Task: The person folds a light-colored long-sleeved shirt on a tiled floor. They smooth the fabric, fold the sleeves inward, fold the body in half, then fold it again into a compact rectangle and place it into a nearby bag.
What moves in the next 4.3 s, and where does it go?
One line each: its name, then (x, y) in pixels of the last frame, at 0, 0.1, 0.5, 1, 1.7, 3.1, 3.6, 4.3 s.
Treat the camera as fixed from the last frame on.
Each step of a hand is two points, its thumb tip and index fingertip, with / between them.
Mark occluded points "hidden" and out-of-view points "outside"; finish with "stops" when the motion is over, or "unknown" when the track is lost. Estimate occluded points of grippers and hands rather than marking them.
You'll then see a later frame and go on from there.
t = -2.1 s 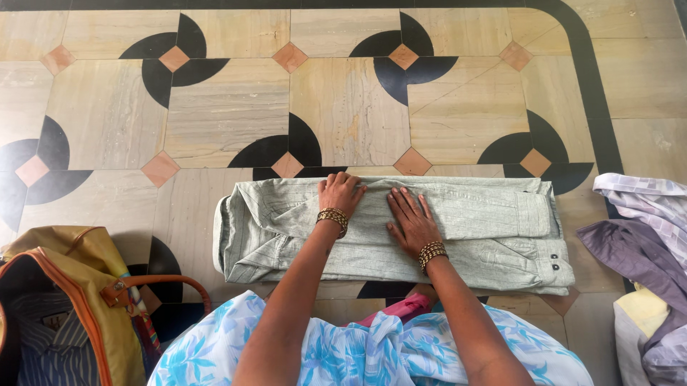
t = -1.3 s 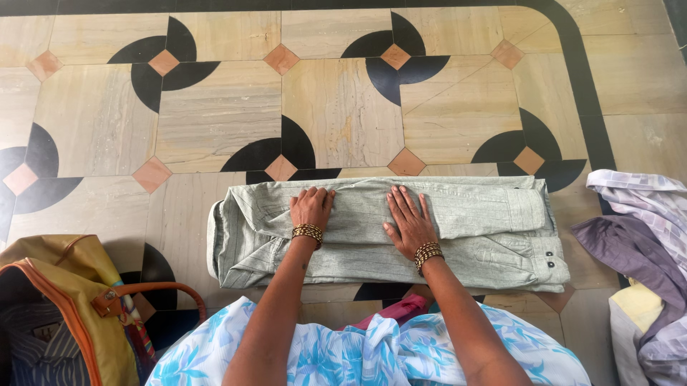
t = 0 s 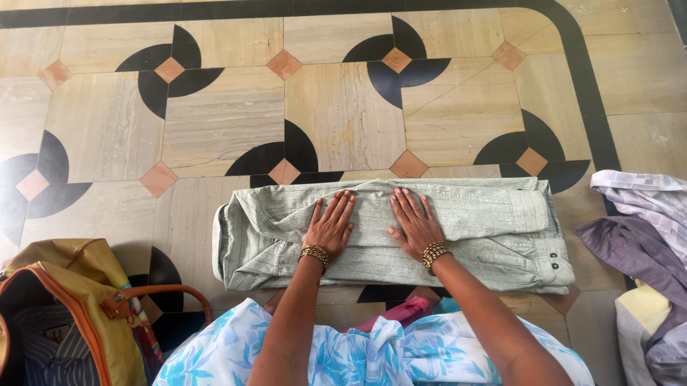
left hand: (351, 225)/(353, 197) (351, 225)/(353, 198) (352, 224)/(354, 197) (353, 225)/(355, 198) (352, 225)/(354, 198) (294, 218)/(289, 191) (288, 213)/(283, 188) (354, 237)/(355, 208)
right hand: (390, 229)/(394, 197) (400, 228)/(403, 197) (448, 217)/(455, 186) (487, 210)/(500, 183) (525, 202)/(548, 185) (397, 225)/(400, 197) stops

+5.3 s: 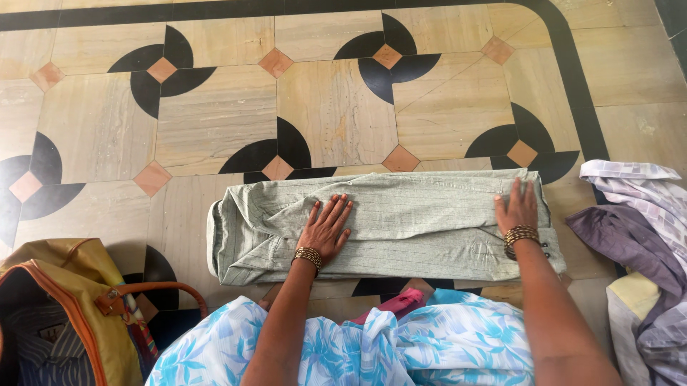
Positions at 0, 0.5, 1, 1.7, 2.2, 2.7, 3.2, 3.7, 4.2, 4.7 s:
left hand: (348, 231)/(350, 203) (347, 229)/(348, 202) (357, 243)/(349, 203) (353, 239)/(351, 204) (342, 232)/(338, 200) (330, 229)/(323, 200) (332, 230)/(325, 199) (332, 231)/(325, 200) (309, 217)/(295, 190) (283, 213)/(265, 189)
right hand: (497, 196)/(518, 176) (503, 202)/(530, 198) (505, 208)/(532, 198) (546, 204)/(553, 201) (538, 231)/(541, 229) (540, 232)/(548, 224) (479, 207)/(489, 179) (494, 225)/(505, 198) stops

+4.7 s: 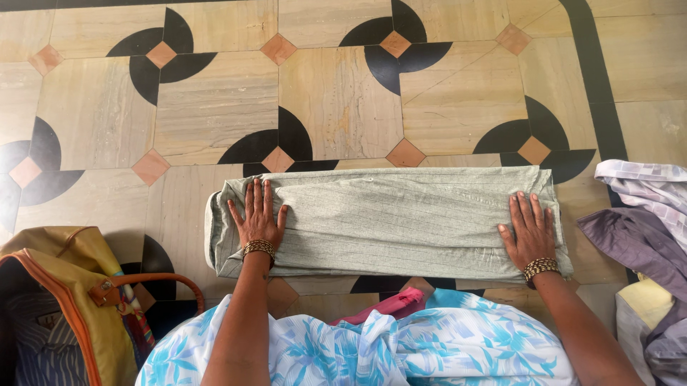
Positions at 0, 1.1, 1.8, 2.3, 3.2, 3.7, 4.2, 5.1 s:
light green striped shirt: (386, 223) (387, 216) (389, 217) (386, 214) (380, 211) (379, 209) stops
left hand: (285, 206)/(267, 181) (346, 216)/(339, 186) (346, 216)/(339, 186) (345, 215)/(338, 185) (342, 210)/(334, 180) stops
right hand: (501, 227)/(512, 198) (503, 214)/(513, 186) (497, 190)/(510, 164) (518, 185)/(563, 176) (525, 178)/(546, 178) (535, 205)/(548, 201) (531, 204)/(545, 202) (544, 216)/(567, 221)

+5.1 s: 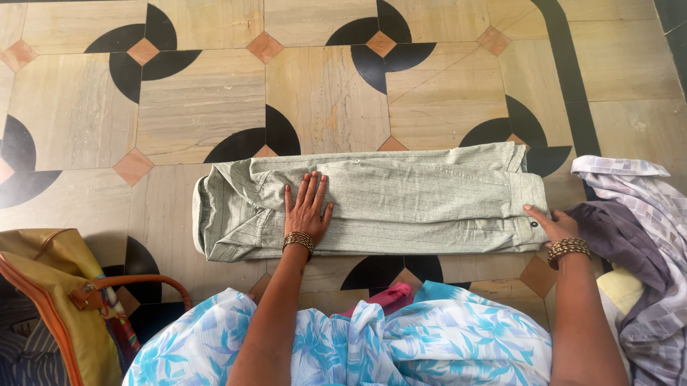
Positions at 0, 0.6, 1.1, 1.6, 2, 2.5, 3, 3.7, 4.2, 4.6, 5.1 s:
light green striped shirt: (369, 203) (368, 203) (367, 203) (369, 204) (371, 205) (330, 206) (321, 206) stops
right hand: (527, 210)/(547, 216) (507, 210)/(531, 213) (505, 214)/(539, 206) (512, 213)/(530, 218) (518, 212)/(526, 196) (417, 205)/(415, 167) (394, 201)/(402, 173) (362, 225)/(371, 206) (401, 195)/(408, 176) stops

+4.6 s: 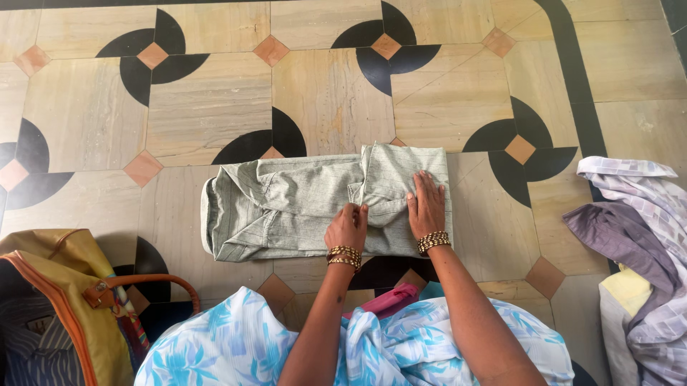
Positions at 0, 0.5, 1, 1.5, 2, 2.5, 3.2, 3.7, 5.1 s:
left hand: (367, 205)/(359, 214) (375, 207)/(369, 206) (366, 211)/(357, 212) (372, 177)/(362, 185) (369, 167)/(359, 167) (362, 153)/(359, 145) (367, 141)/(362, 142) (375, 150)/(354, 131) (386, 202)/(376, 175)
right hand: (411, 194)/(416, 175) (410, 193)/(417, 175) (403, 198)/(416, 174) (402, 197)/(418, 175) (400, 198)/(415, 174) (398, 200)/(413, 175) (397, 200)/(412, 174) (397, 200)/(412, 174) (400, 194)/(414, 170)

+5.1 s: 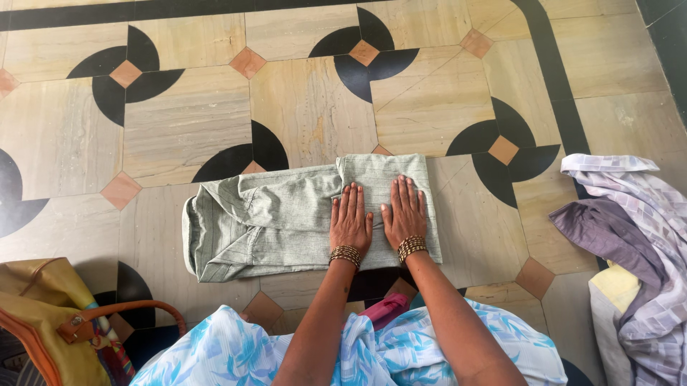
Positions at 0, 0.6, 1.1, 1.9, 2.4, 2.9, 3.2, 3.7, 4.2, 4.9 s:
left hand: (369, 213)/(358, 187) (370, 213)/(361, 188) (361, 215)/(355, 198) (359, 208)/(348, 204) (407, 225)/(396, 195) (369, 216)/(354, 190) (366, 218)/(354, 190) (366, 217)/(354, 190) (366, 216)/(354, 189) (368, 215)/(348, 187)
right hand: (383, 205)/(395, 180) (390, 179)/(403, 155) (392, 185)/(399, 160) (391, 184)/(399, 159) (394, 182)/(399, 159) (398, 183)/(402, 161) (373, 212)/(381, 184) (391, 192)/(412, 169) (376, 181)/(394, 157) (350, 187)/(356, 164)

